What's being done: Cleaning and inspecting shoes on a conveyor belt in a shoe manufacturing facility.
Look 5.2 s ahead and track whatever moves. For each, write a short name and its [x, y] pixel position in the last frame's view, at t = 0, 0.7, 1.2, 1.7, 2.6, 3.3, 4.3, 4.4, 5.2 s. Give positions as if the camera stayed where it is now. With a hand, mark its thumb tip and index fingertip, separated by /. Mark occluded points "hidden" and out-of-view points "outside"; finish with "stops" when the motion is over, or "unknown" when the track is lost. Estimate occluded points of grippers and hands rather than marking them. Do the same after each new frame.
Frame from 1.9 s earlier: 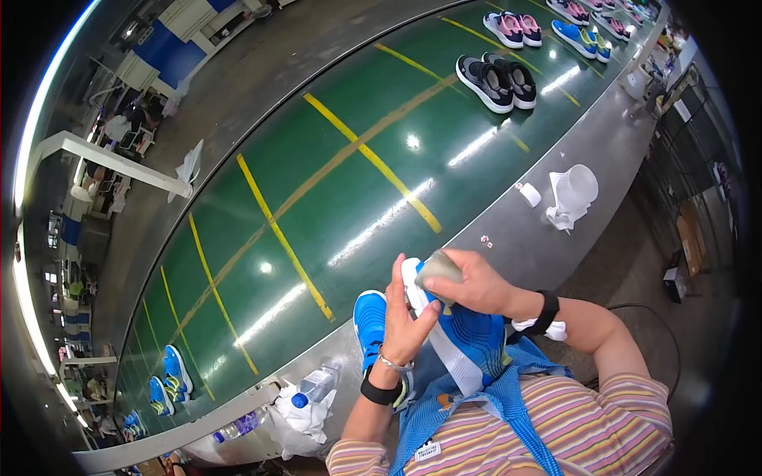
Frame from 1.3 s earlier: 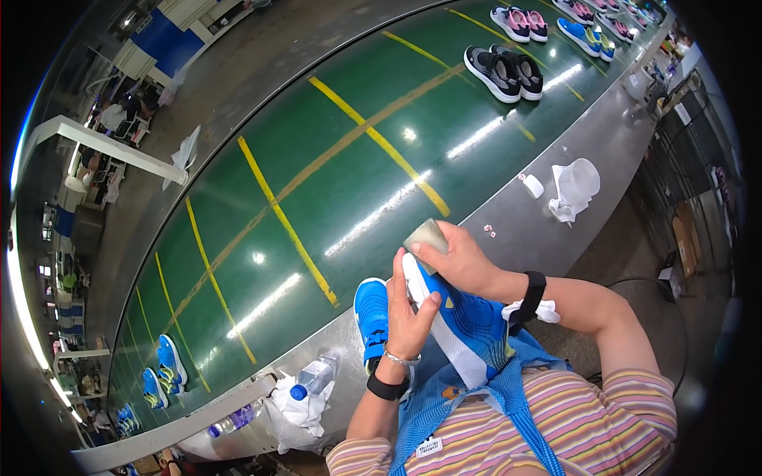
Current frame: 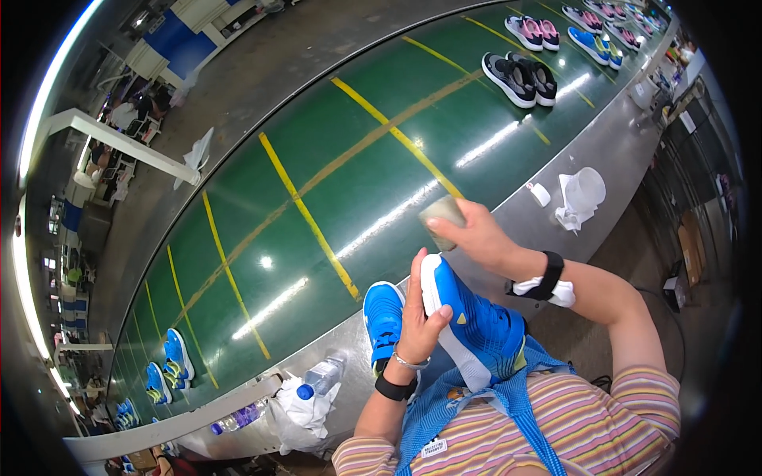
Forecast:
beige rubber cleaning block: [443, 220] [451, 235] [461, 241] [456, 287] [430, 313] [493, 271] [489, 289] stops
blue sneaker with white sole: [472, 324] [473, 323] [472, 322] [466, 333] [424, 352] [395, 357] [393, 352] [396, 350] [395, 362]
left hand: [451, 305]/[419, 253] [447, 298]/[419, 247] [447, 298]/[419, 245] [439, 304]/[410, 255] [384, 337]/[387, 271] [373, 353]/[388, 290] [340, 339]/[354, 295] [344, 338]/[355, 297] [343, 357]/[352, 312]
right hand: [433, 225]/[433, 224] [443, 267]/[442, 237] [449, 254]/[450, 240] [444, 299]/[446, 287] [408, 341]/[407, 318] [482, 281]/[490, 269] [417, 378]/[415, 330] [423, 374]/[423, 328] [418, 381]/[418, 335]

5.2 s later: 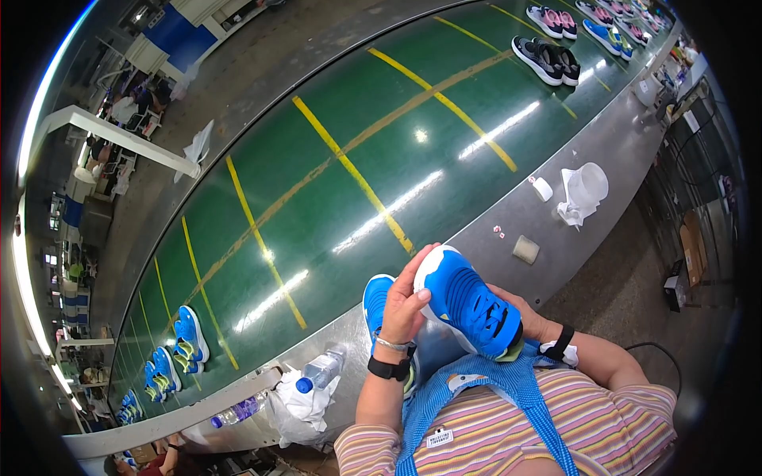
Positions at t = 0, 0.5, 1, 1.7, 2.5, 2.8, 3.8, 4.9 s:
blue sneaker with white sole: [469, 305] [461, 309] [458, 310] [449, 306] [423, 310] [433, 313] [423, 290] [402, 310]
blue sneaker with white sole: [379, 313] [379, 313] [379, 313] [375, 343] [383, 325] [390, 332] [354, 324] [373, 320]
left hand: [429, 292]/[429, 247] [428, 292]/[422, 254] [424, 294]/[418, 256] [369, 366]/[352, 331] [409, 364]/[371, 339] [386, 347]/[372, 328] [330, 318]/[352, 307] [383, 354]/[372, 336]
right hand: [485, 329]/[479, 284] [476, 330]/[470, 289] [473, 334]/[467, 293] [480, 334]/[488, 284] [461, 345]/[469, 296] [458, 318]/[457, 285] [450, 268]/[442, 263] [435, 348]/[439, 312]

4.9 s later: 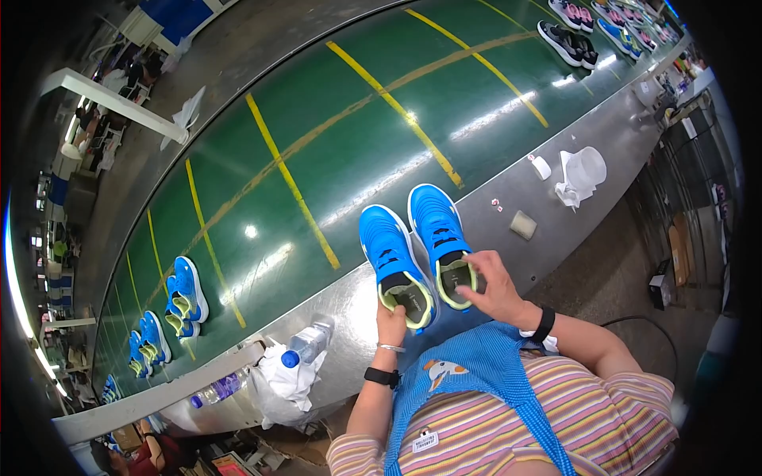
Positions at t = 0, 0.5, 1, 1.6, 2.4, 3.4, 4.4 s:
blue sneaker with white sole: [442, 242] [442, 242] [435, 250] [439, 246] [446, 218] [455, 41] [455, 41]
blue sneaker with white sole: [395, 264] [372, 292] [359, 291] [363, 287] [408, 253] [422, 39] [422, 39]
blue sneaker with white sole: [189, 289] [189, 289] [189, 289] [189, 289] [189, 289] [196, 289] [376, 281]
blue sneaker with white sole: [179, 309] [179, 309] [179, 309] [179, 309] [179, 309] [173, 302] [326, 305]
left hand: [399, 305]/[386, 286] [414, 314]/[409, 294] [381, 316]/[405, 305] [373, 322]/[375, 311] [404, 298]/[385, 284] [213, 327]/[198, 319] [386, 341]/[366, 332]
right hand: [462, 292]/[468, 253] [447, 306]/[450, 283] [504, 263]/[466, 248] [500, 270]/[468, 247] [459, 277]/[444, 269] [449, 120]/[440, 109] [599, 300]/[589, 302]

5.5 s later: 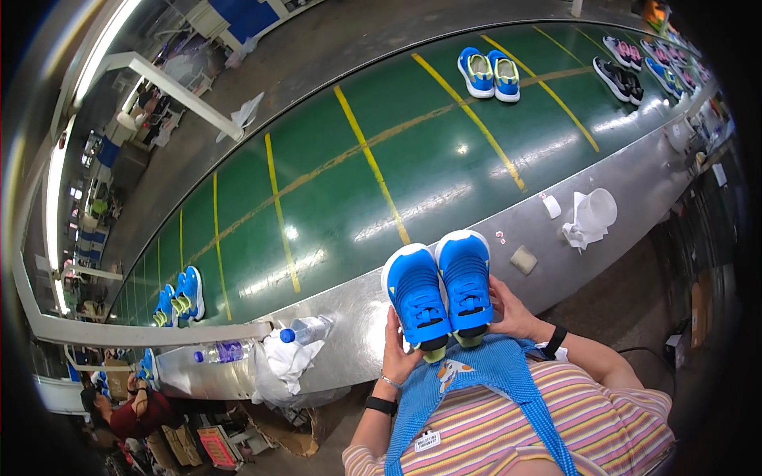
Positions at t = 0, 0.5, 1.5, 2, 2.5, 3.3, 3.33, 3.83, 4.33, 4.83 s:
blue sneaker with white sole: [466, 286] [467, 281] [457, 272] [452, 278] [449, 279] [440, 291] [440, 290] [447, 286] [432, 280] [424, 283]
blue sneaker with white sole: [418, 300] [415, 298] [410, 297] [403, 301] [401, 302] [397, 306] [398, 306] [386, 309] [370, 306] [390, 300]
left hand: [430, 345]/[392, 306] [427, 339]/[386, 306] [397, 322]/[412, 312] [399, 321]/[415, 311] [396, 329]/[400, 316] [383, 309]/[382, 297] [382, 309]/[382, 297] [366, 303]/[374, 296] [345, 298]/[364, 291] [366, 309]/[382, 303]
right hand: [481, 331]/[484, 274] [485, 320]/[489, 263] [483, 282]/[462, 282] [477, 280]/[457, 284] [476, 293]/[459, 281] [452, 280]/[445, 267] [451, 280]/[444, 268] [451, 259]/[446, 260] [451, 245]/[432, 257] [457, 274]/[446, 279]

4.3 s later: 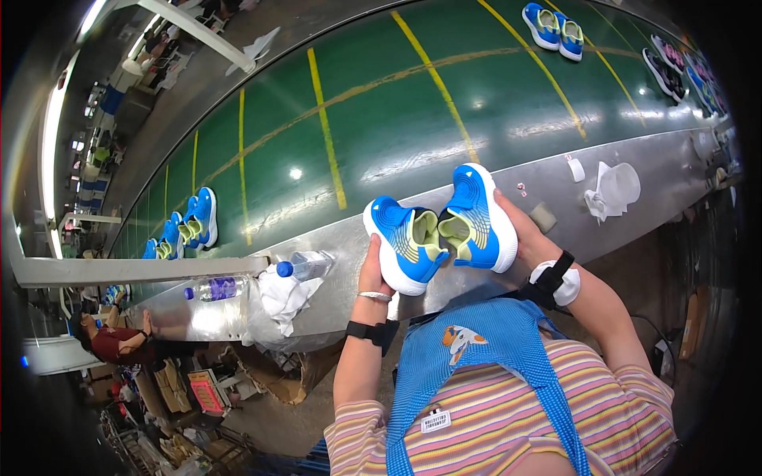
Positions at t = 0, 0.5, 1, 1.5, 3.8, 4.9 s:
blue sneaker with white sole: [479, 220] [461, 226] [454, 218] [507, 73] [510, 63] [510, 63]
blue sneaker with white sole: [402, 244] [423, 240] [412, 241] [485, 84] hidden [491, 60]
blue sneaker with white sole: [204, 218] [204, 218] [204, 218] [204, 218] hidden [385, 207]
blue sneaker with white sole: [190, 225] [190, 225] [190, 225] [190, 225] hidden [337, 231]
left hand: [374, 234]/[393, 228] [394, 248]/[408, 245] [395, 254]/[406, 249] [366, 232]/[353, 211] [611, 132]/[601, 84] [346, 254]/[327, 249]
right hand: [494, 190]/[472, 200] [491, 223]/[478, 227] [456, 293]/[441, 275] [507, 115]/[501, 97] [618, 336]/[617, 332] [399, 237]/[410, 212]

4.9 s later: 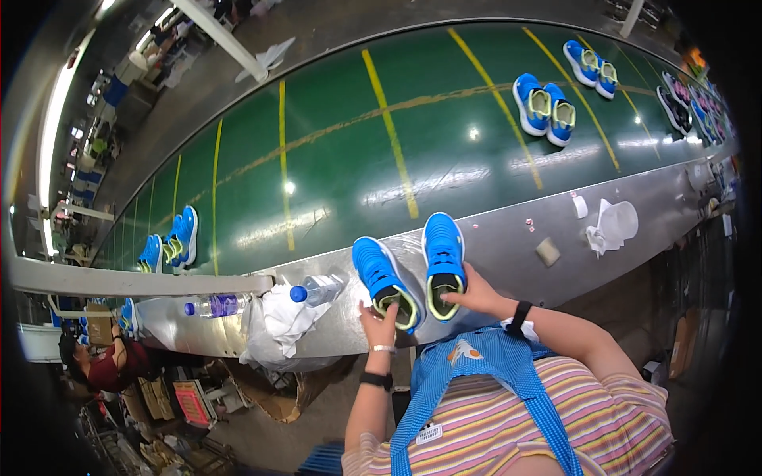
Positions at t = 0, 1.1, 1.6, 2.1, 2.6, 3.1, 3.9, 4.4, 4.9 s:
blue sneaker with white sole: [444, 264] [457, 241] [454, 238] [468, 246] [461, 236] [477, 190] [488, 63] hidden hidden
blue sneaker with white sole: [386, 283] [408, 259] [413, 253] [410, 260] [422, 248] [444, 198] [462, 72] hidden hidden
left hand: [390, 306]/[369, 298] [400, 279]/[400, 267] [418, 298]/[388, 268] [386, 267]/[390, 262] [401, 272]/[409, 270] [447, 241]/[432, 217] [461, 130]/[453, 119] [637, 336]/[631, 324] [640, 345]/[638, 334]
right hand: [452, 294]/[462, 266] [476, 255]/[467, 241] [474, 281]/[478, 235] [478, 245]/[475, 231] [490, 254]/[487, 244] [489, 229]/[500, 209] [502, 212]/[495, 202] [669, 385]/[671, 369] [670, 449]/[670, 447]

